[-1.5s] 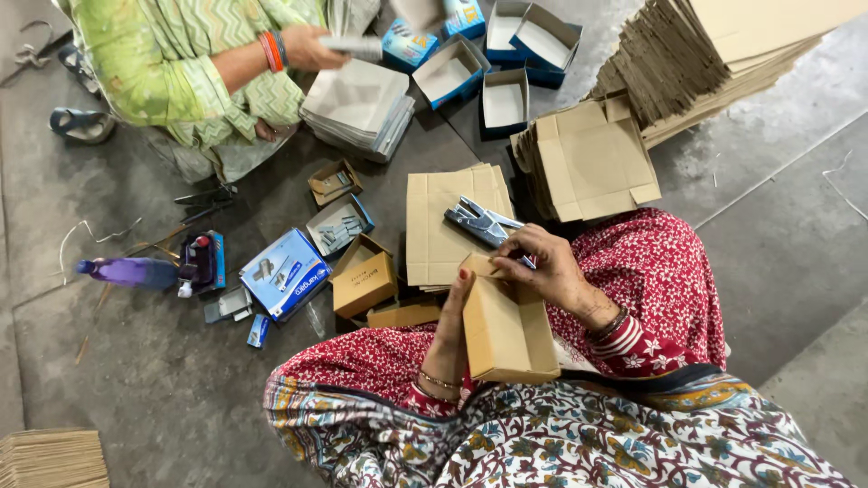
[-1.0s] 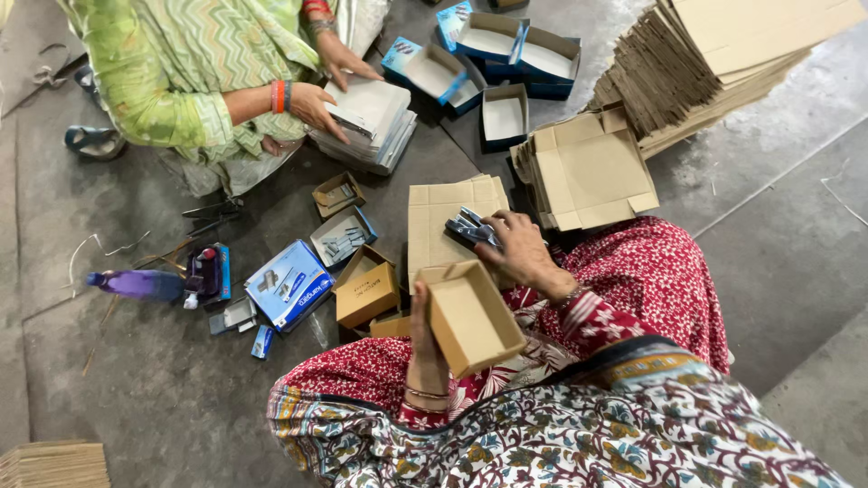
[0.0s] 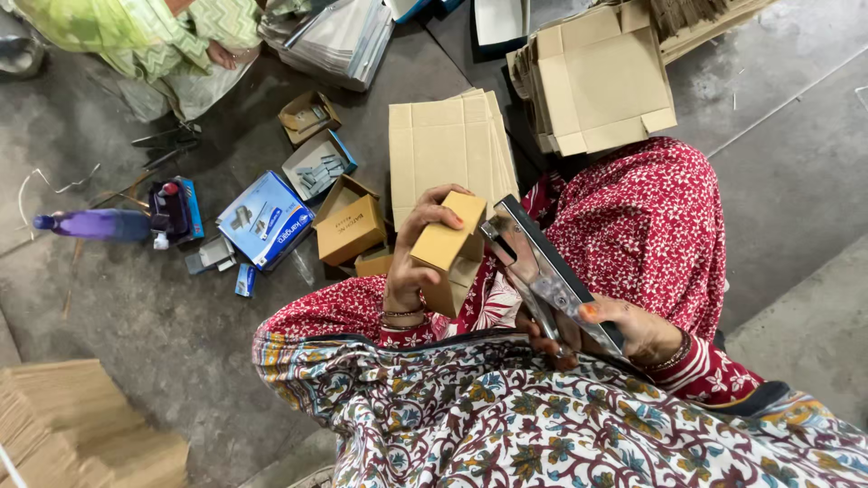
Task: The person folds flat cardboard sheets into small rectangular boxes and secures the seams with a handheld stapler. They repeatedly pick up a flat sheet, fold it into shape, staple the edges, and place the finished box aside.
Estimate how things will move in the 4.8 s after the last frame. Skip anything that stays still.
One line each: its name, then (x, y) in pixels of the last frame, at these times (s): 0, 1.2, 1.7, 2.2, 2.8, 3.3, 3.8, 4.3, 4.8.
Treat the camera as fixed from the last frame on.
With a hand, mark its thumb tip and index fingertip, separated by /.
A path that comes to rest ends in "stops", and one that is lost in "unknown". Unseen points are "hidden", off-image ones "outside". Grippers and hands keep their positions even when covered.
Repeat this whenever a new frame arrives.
metal plier stapler: (545, 275) (491, 267) (464, 313) (472, 299) (458, 196) (436, 189) (413, 200) stops
small brown cardboard box: (449, 249) (372, 283) (338, 318) (365, 296) (420, 335) stops
brown cardboard box blank: (446, 153) (446, 153) (446, 153) (446, 153) (430, 180) (370, 178) (461, 231) (473, 259) (472, 258)
left hand: (438, 279)/(459, 224) (464, 281)/(456, 233) (439, 303)/(437, 250) (452, 282)/(441, 233) (422, 215)/(394, 190) (355, 215)/(343, 199) (404, 235)/(401, 215) (421, 230)/(434, 234) (413, 238)/(419, 218)
right hand: (588, 311)/(533, 323) (527, 307)/(508, 298) (524, 357)/(484, 324) (520, 334)/(494, 304) (464, 218)/(457, 197) (461, 213)/(470, 162) (480, 196)/(476, 168) (486, 229)/(468, 214) (447, 232)/(454, 214)

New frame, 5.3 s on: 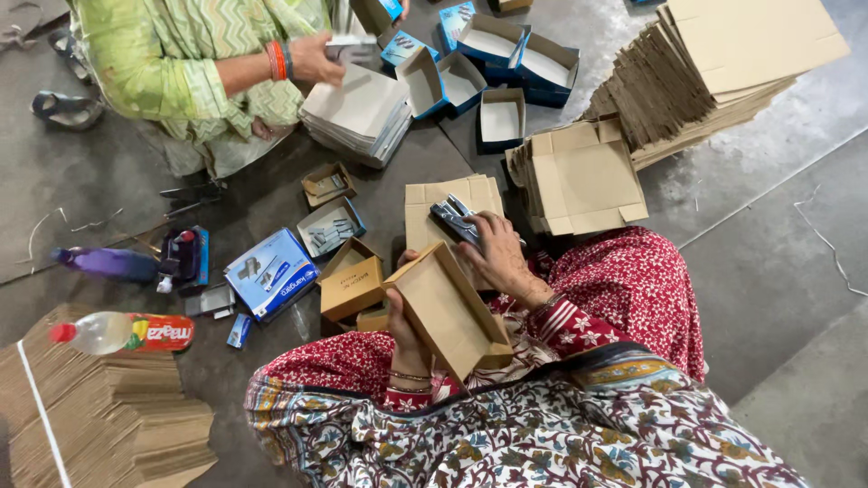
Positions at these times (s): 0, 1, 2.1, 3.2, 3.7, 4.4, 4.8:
metal plier stapler: (457, 221) (524, 318) (514, 350) (484, 238) stops
brown cardboard box blank: (445, 310) (445, 306) (459, 310) (468, 266) (526, 311) (490, 323) (488, 342)
left hand: (387, 291)/(420, 255) (450, 341)/(453, 281) (474, 357)/(469, 297) (445, 331)/(395, 246) (480, 360)/(489, 284) (465, 309)/(480, 291) (475, 309)/(475, 269)
right hand: (457, 246)/(466, 212) (564, 367)/(519, 351) (535, 419)/(512, 376) (515, 239)/(507, 236) (563, 270)/(558, 259) (532, 289)/(505, 280) (492, 308)/(503, 299)

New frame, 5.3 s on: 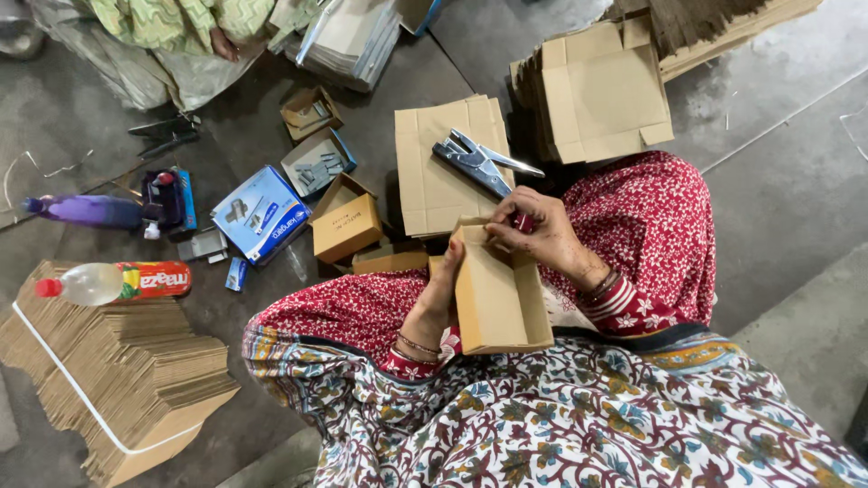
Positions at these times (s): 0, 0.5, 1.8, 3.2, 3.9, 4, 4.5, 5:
metal plier stapler: (477, 163) (475, 155) (482, 157) (523, 178) (554, 273) (556, 272) (540, 276) (542, 299)
brown cardboard box blank: (499, 287) (470, 267) (469, 265) (441, 252) (460, 256) (463, 257) (485, 258) (483, 252)
left hand: (453, 242)/(490, 237) (405, 235)/(451, 207) (422, 284)/(457, 209) (399, 267)/(439, 206) (470, 307)/(474, 230) (479, 304)/(479, 230) (501, 304)/(495, 231) (501, 297)/(502, 227)
right hand: (491, 228)/(496, 220) (500, 175)/(498, 158) (487, 230)/(483, 212) (539, 200)/(514, 201) (590, 318)/(539, 294) (585, 315)/(534, 294) (556, 328)/(538, 318) (568, 362)/(541, 326)

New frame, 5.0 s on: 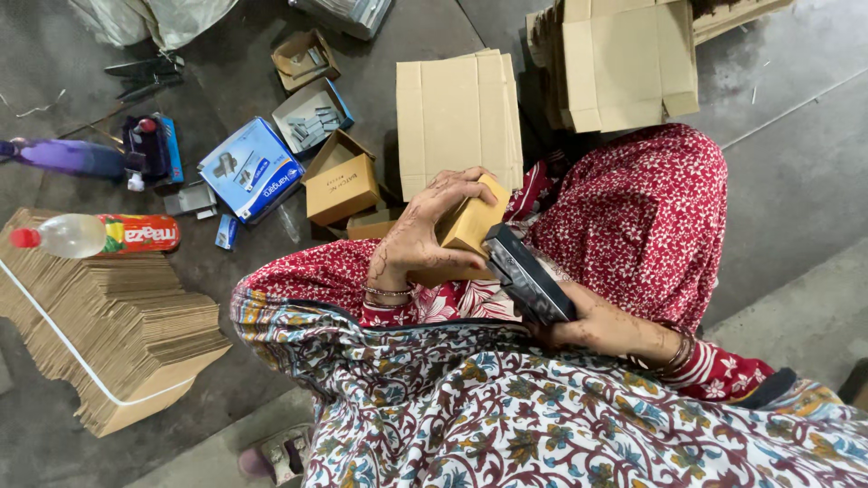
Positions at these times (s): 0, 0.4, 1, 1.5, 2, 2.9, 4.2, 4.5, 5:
metal plier stapler: (528, 275) (548, 248) (522, 122) (536, 119) (525, 98) (461, 85) (480, 109) (480, 119) (568, 222)
brown cardboard box blank: (469, 226) (462, 214) (502, 245) stops
brown cardboard box blank: (454, 122) (454, 122) (454, 122) (468, 111) (423, 98) (522, 191) (485, 225) (437, 206) (458, 191)
left hand: (485, 273)/(491, 201) (484, 249)/(473, 185) (457, 159)/(444, 116) (456, 155)/(433, 123) (389, 141)/(355, 111) (446, 171)/(431, 137) (405, 172)/(455, 152) (374, 198)/(410, 149) (449, 255)/(462, 187)
right hand: (548, 338)/(525, 301) (560, 301)/(532, 252) (513, 165)/(506, 147) (517, 156)/(523, 132) (516, 154)/(526, 126) (561, 117)/(559, 87) (502, 132)/(495, 110) (504, 173)/(520, 114) (612, 278)/(540, 255)

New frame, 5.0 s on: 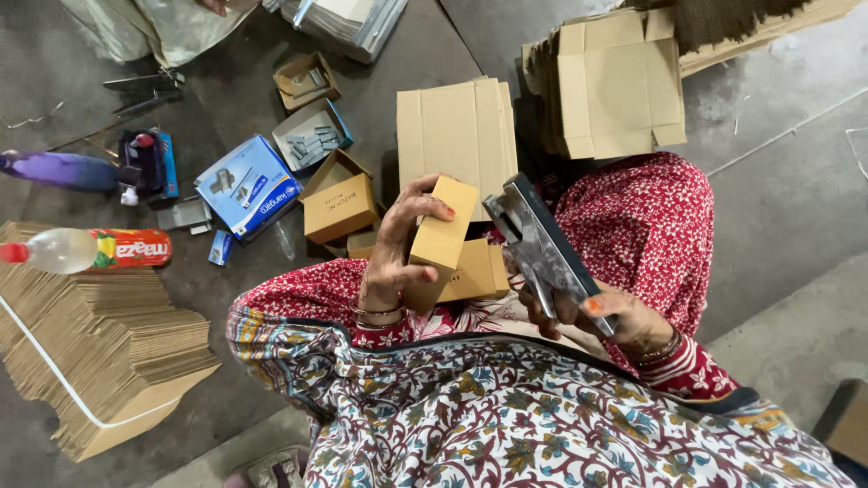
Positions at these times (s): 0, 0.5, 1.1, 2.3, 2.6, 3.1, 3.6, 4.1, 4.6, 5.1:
metal plier stapler: (545, 252) (530, 264) (526, 304) (476, 147) (476, 147) (476, 147) (476, 147) (476, 142) (530, 173) (576, 254)
brown cardboard box blank: (439, 236) (456, 241) (458, 246) (494, 204) (510, 251) (499, 240) (500, 247) (486, 249) (450, 227) (463, 225)
left hand: (435, 281)/(448, 215) (464, 297)/(468, 229) (472, 292)/(478, 228) (430, 247)/(435, 168) (485, 226)/(499, 190) (470, 219)/(492, 195) (474, 202)/(475, 161) (423, 211)/(468, 190) (415, 228)/(434, 178) (446, 258)/(465, 189)
right hand: (587, 304)/(522, 279) (559, 319)/(517, 292) (555, 364)/(517, 330) (538, 158)/(532, 142) (531, 210)/(514, 199) (537, 211)/(522, 184) (507, 198)/(515, 187) (490, 164)/(486, 158) (534, 185)/(512, 192) (607, 305)/(540, 283)

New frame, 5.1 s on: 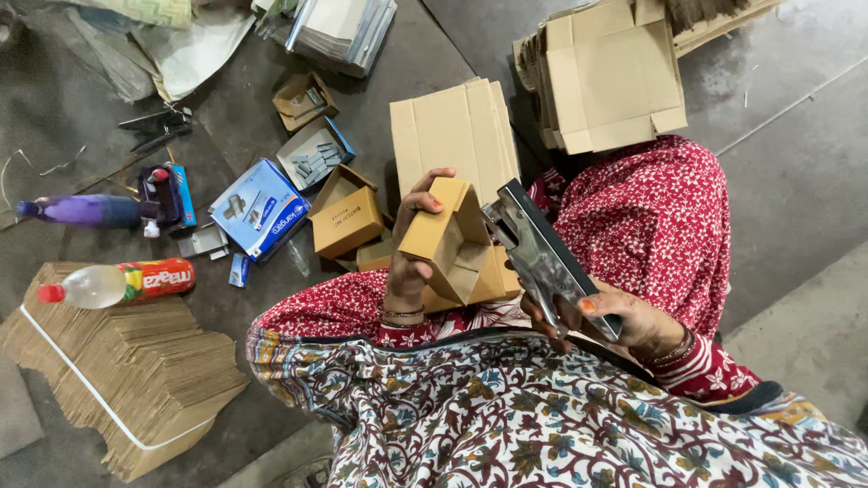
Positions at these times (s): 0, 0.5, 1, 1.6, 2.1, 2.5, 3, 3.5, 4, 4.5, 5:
metal plier stapler: (545, 260) (534, 265) (535, 264) (533, 262) (525, 296) (567, 214) (508, 137) (485, 118) (483, 100) stops
brown cardboard box blank: (446, 239) (443, 244) (451, 246) (466, 244) (469, 251) (484, 267) (532, 284) (532, 284) (532, 284) hidden hidden
brown cardboard box blank: (448, 137) (448, 137) (448, 137) (448, 137) (448, 137) (448, 137) (452, 145) (379, 128) (504, 202) (534, 237) (541, 249)
left hand: (424, 274)/(440, 207) (433, 292)/(441, 225) (465, 301)/(459, 234) (489, 288)/(476, 218) (487, 298)/(482, 225) (500, 295)/(492, 228) (452, 177)/(421, 144) (364, 172)/(343, 147) (449, 195)/(442, 168) (457, 190)/(457, 169) (489, 181)/(492, 157)
right hand: (584, 304)/(525, 286) (566, 316)/(516, 288) (562, 312)/(522, 288) (551, 317)/(520, 295) (546, 351)/(536, 337) (568, 265)/(544, 229) (503, 180)/(495, 161) (497, 165)/(508, 101) (544, 139)/(536, 100) (558, 156)/(548, 147) (510, 195)/(518, 160)

